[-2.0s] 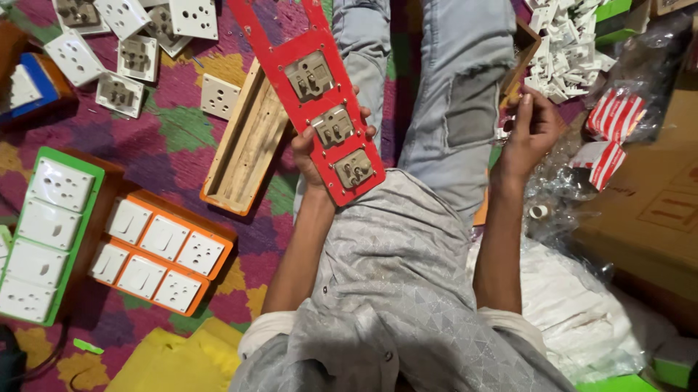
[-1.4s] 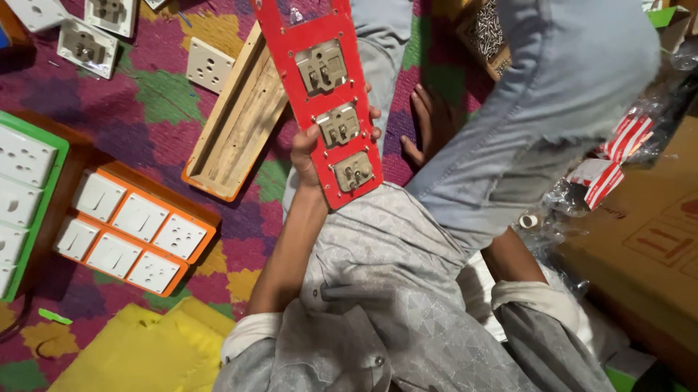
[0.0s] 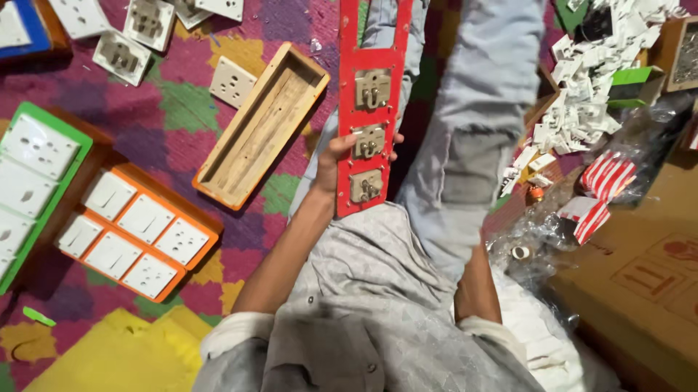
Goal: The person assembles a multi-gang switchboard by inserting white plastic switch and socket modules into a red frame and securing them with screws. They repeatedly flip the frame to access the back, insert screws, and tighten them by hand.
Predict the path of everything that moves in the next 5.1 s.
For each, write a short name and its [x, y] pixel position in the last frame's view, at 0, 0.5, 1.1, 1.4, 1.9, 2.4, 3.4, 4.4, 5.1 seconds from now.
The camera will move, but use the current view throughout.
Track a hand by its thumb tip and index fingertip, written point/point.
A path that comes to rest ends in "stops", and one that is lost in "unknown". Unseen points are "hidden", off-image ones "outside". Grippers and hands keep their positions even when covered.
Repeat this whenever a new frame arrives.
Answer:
red switchboard frame with white modules: [372, 103] [384, 99] [384, 100] [386, 99] [386, 101] [375, 100] [367, 97] [363, 99] [369, 99]
left hand: [350, 136]/[388, 118] [364, 130]/[399, 118] [362, 128]/[395, 118] [364, 130]/[392, 122] [361, 129]/[393, 122] [351, 127]/[389, 117] [341, 119]/[381, 116] [341, 122]/[384, 98] [346, 125]/[386, 106]
right hand: [455, 153]/[457, 149] [438, 131]/[445, 120] [412, 120]/[414, 113] [408, 117]/[412, 107] [403, 114]/[406, 105] [387, 121]/[403, 99] [381, 128]/[396, 96] [425, 120]/[452, 96] [416, 123]/[422, 99]

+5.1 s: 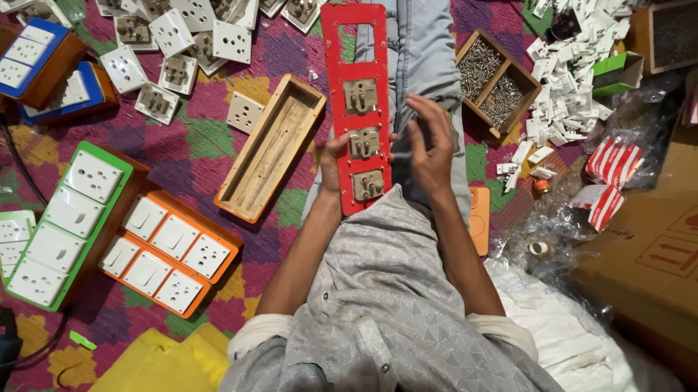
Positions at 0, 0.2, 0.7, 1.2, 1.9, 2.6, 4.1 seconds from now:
red switchboard frame with white modules: [361, 110] [362, 111] [360, 111] [362, 110] [398, 101] [386, 143] [390, 145]
left hand: [343, 134]/[378, 116] [342, 135]/[376, 123] [341, 134]/[376, 120] [343, 132]/[376, 120] [398, 111]/[392, 83] [386, 130]/[387, 125] [400, 151]/[393, 133]
right hand: [407, 126]/[408, 104] [381, 139]/[383, 107] [383, 135]/[388, 109] [383, 134]/[383, 117] [421, 150]/[420, 115] [472, 109]/[470, 112] [439, 135]/[444, 136]

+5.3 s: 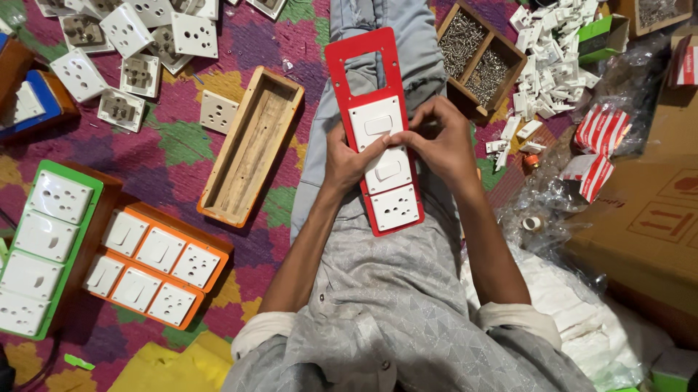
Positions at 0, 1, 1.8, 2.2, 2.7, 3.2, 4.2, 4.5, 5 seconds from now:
red switchboard frame with white modules: [377, 133] [381, 143] [413, 180] [380, 96] [375, 108] [375, 106] [378, 104] [378, 104] [373, 102]
left hand: [387, 138]/[381, 120] [396, 186]/[390, 132] [376, 221]/[387, 159] [352, 138]/[393, 118] [345, 128]/[391, 121] stops
right hand: [395, 136]/[412, 125] [434, 177]/[433, 153] [534, 128]/[499, 123] [475, 94]/[473, 75] [471, 90]/[473, 84] [484, 69]/[488, 69] [399, 124]/[400, 116] [406, 120]/[409, 116] [417, 117]/[417, 112]

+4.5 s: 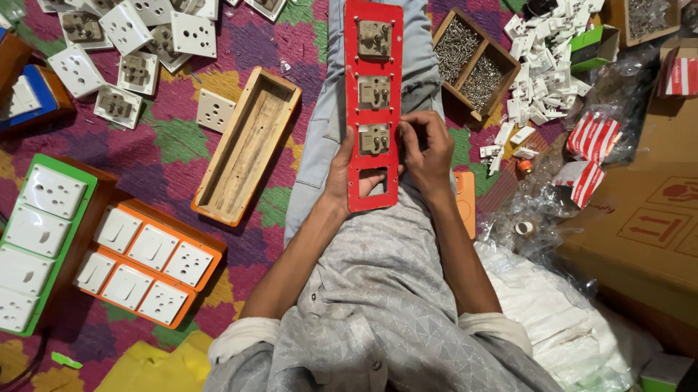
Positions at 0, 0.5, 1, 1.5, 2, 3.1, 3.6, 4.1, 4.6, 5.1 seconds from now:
red switchboard frame with white modules: [374, 107] [369, 104] [300, 94] [313, 101] [320, 97] [350, 90] [351, 91] [348, 91] [339, 91] [338, 90]
left hand: [346, 130]/[383, 126] [342, 129]/[381, 125] [289, 136]/[325, 116] [300, 142]/[336, 122] [307, 137]/[340, 119] [335, 127]/[360, 113] [337, 126]/[364, 116] [331, 125]/[359, 114] [320, 124]/[352, 111] [320, 123]/[352, 111]
right hand: [401, 122]/[404, 119] [412, 120]/[413, 115] [484, 127]/[484, 122] [404, 165]/[404, 164] [420, 169]/[422, 169] [382, 118]/[384, 107] [373, 116]/[374, 105] [372, 119]/[371, 106] [368, 125]/[370, 108] [370, 127]/[371, 105]

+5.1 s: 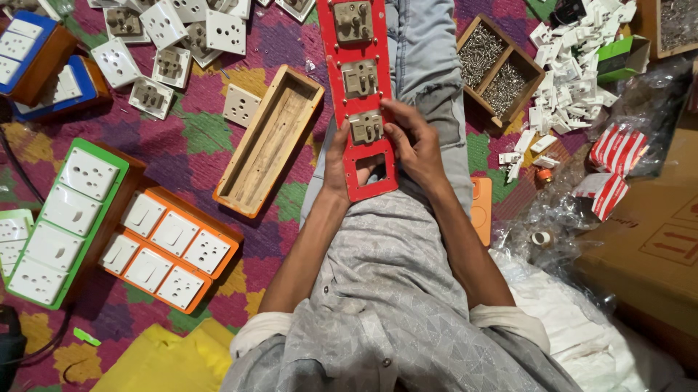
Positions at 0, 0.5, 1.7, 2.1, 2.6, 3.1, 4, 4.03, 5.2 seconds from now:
red switchboard frame with white modules: [360, 90] [359, 91] [430, 96] [384, 136] [365, 140] stops
left hand: [341, 122]/[373, 111] [340, 123]/[372, 113] [404, 150]/[389, 100] [409, 162]/[403, 138] [395, 158]/[386, 140] [393, 158]/[383, 137] [394, 158]/[386, 139] [394, 158]/[386, 138] [399, 160]/[393, 142]
right hand: [390, 128]/[391, 107] [387, 124]/[387, 111] [459, 175]/[448, 142] [459, 149]/[455, 138] [467, 78]/[473, 67] [474, 67]/[477, 67] [497, 109]/[497, 104] [496, 112]/[496, 107] [434, 145]/[433, 138]

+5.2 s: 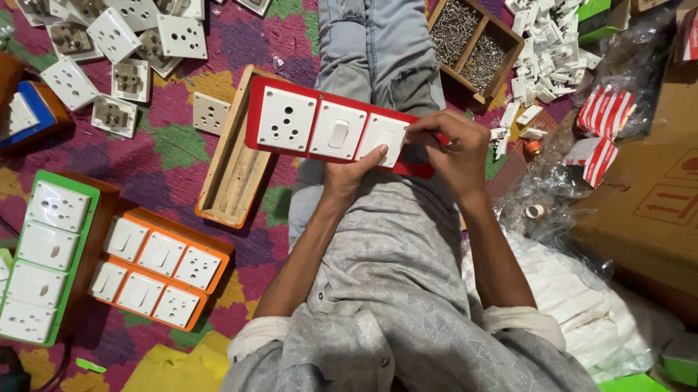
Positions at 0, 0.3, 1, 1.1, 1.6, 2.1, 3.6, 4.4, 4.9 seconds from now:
red switchboard frame with white modules: [349, 132] [350, 133] [347, 131] [347, 131] [343, 132] [375, 160] [359, 134] [367, 116] [371, 119]
left hand: [382, 151]/[374, 133] [385, 154]/[378, 136] [380, 153]/[372, 132] [381, 154]/[372, 132] [366, 150]/[359, 131] [388, 198]/[407, 148] [330, 124]/[373, 102] [348, 95]/[383, 88] [352, 98]/[386, 89]
right hand: [415, 133]/[413, 126] [407, 137]/[414, 125] [405, 138]/[402, 116] [407, 139]/[405, 116] [448, 115]/[436, 131] [484, 112]/[473, 137] [472, 73]/[478, 67] [389, 91]/[388, 78] [394, 87]/[394, 75]

